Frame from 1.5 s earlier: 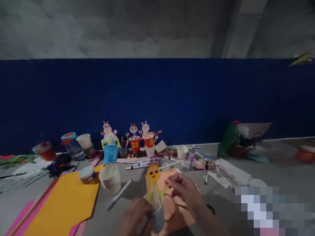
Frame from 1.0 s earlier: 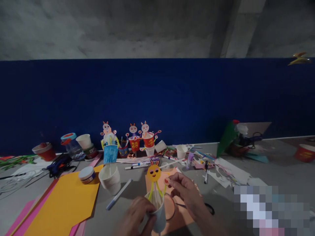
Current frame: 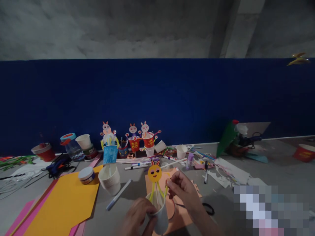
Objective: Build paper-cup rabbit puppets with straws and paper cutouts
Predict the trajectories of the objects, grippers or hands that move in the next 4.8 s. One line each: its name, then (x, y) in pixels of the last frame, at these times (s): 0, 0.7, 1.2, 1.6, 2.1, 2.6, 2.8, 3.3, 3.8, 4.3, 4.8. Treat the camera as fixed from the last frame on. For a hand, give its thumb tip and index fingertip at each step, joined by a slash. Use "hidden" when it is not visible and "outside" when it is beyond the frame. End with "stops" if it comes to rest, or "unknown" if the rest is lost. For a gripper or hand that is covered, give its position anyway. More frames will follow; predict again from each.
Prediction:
white paper-cup puppet with yellow rabbit head: (157, 205) (158, 205) (157, 205) (157, 205) (159, 197) (161, 197) stops
left hand: (153, 214)/(154, 219) (153, 215)/(154, 220) (153, 215)/(154, 221) (153, 215)/(155, 219) (155, 220)/(153, 200) (140, 216)/(143, 217) (139, 213)/(142, 214) (144, 201)/(147, 201) (145, 196)/(147, 198) (149, 196)/(154, 186) (145, 198)/(146, 188)
right hand: (168, 180)/(172, 184) (166, 181)/(169, 186) (166, 182)/(168, 186) (167, 180)/(168, 187) (162, 222)/(159, 186) (169, 216)/(164, 182) (168, 217)/(165, 183) (166, 216)/(166, 182) (168, 215)/(166, 180) (168, 213)/(170, 181) (166, 216)/(168, 179)

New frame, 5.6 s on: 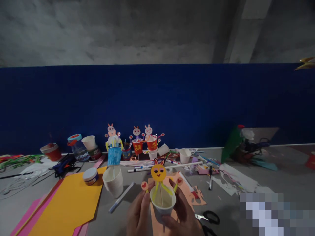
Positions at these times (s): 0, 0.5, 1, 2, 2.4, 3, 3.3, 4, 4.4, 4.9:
white paper-cup puppet with yellow rabbit head: (163, 199) (164, 200) (164, 200) (165, 205) (167, 208) (167, 212) (167, 211) (166, 208) (166, 208) (162, 207)
left hand: (147, 195)/(152, 184) (150, 198)/(153, 192) (151, 199)/(155, 193) (148, 201)/(155, 193) (150, 201)/(156, 195) (155, 219)/(160, 208) (153, 216)/(156, 211) (154, 206)/(158, 204) (153, 209)/(155, 210) (148, 204)/(152, 205)
right hand: (167, 218)/(169, 182) (169, 219)/(171, 181) (169, 219)/(175, 180) (169, 227)/(166, 191) (170, 227)/(166, 193) (174, 233)/(165, 197) (173, 233)/(165, 197) (175, 229)/(167, 196) (179, 226)/(163, 188) (177, 210)/(170, 202)

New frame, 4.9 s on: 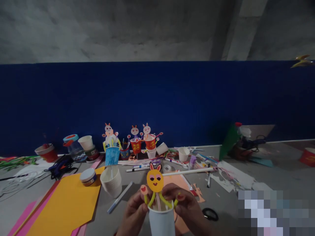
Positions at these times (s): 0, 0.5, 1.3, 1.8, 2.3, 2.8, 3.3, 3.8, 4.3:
white paper-cup puppet with yellow rabbit head: (160, 207) (161, 208) (160, 208) (160, 208) (160, 201) (160, 198) (161, 194) (162, 194) (162, 196)
left hand: (147, 204)/(151, 205) (147, 207)/(152, 206) (146, 210)/(151, 211) (145, 208)/(152, 205) (150, 203)/(153, 204) (149, 197)/(153, 199) (151, 199)/(156, 197) (151, 197)/(153, 197) (148, 197)/(152, 196)
right hand: (176, 210)/(168, 201) (173, 209)/(172, 204) (170, 212)/(169, 205) (174, 214)/(170, 206) (172, 220)/(163, 186) (169, 212)/(165, 179) (171, 209)/(166, 177) (171, 210)/(166, 176) (173, 210)/(167, 174)

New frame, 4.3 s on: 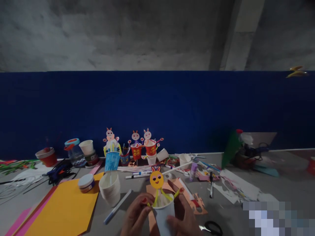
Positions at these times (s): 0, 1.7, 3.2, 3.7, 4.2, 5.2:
white paper-cup puppet with yellow rabbit head: (163, 205) (165, 201) (164, 201) (150, 192) (152, 195) (150, 199)
small roll of clear tape: (169, 176) (169, 176) (169, 176) (169, 176) (168, 183) (167, 199)
left hand: (148, 206)/(152, 204) (154, 210)/(153, 205) (155, 210)/(156, 199) (145, 195)/(143, 188) (144, 195)/(143, 188) (143, 194)/(141, 198)
right hand: (173, 221)/(168, 181) (158, 211)/(175, 189) (161, 211)/(173, 188) (172, 198)/(170, 189) unknown

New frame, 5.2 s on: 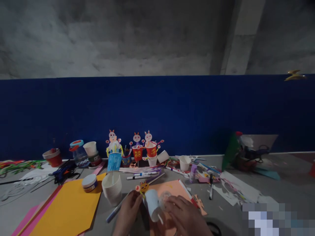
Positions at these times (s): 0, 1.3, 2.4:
white paper-cup puppet with yellow rabbit head: (151, 199) (154, 192) (154, 192)
small roll of clear tape: (166, 199) (166, 219) (157, 224)
right hand: (174, 212)/(163, 207) (176, 212)/(171, 216) (175, 220)/(178, 222)

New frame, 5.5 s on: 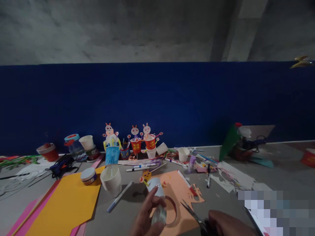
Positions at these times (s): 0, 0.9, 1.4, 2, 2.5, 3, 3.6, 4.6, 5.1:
white paper-cup puppet with yellow rabbit head: (153, 184) (153, 184) (153, 184) (153, 184) (153, 184) (153, 184) (155, 188) (165, 191) (168, 193)
small roll of clear tape: (159, 217) (159, 216) (163, 216) (215, 201) (218, 205) stops
left hand: (158, 222)/(155, 189) (165, 226)/(153, 189) (168, 229)/(162, 202) (170, 227)/(161, 195) (173, 235)/(174, 209) (151, 210)/(150, 197) (153, 187)/(150, 188) (163, 209)/(164, 205) (162, 202)/(164, 193)

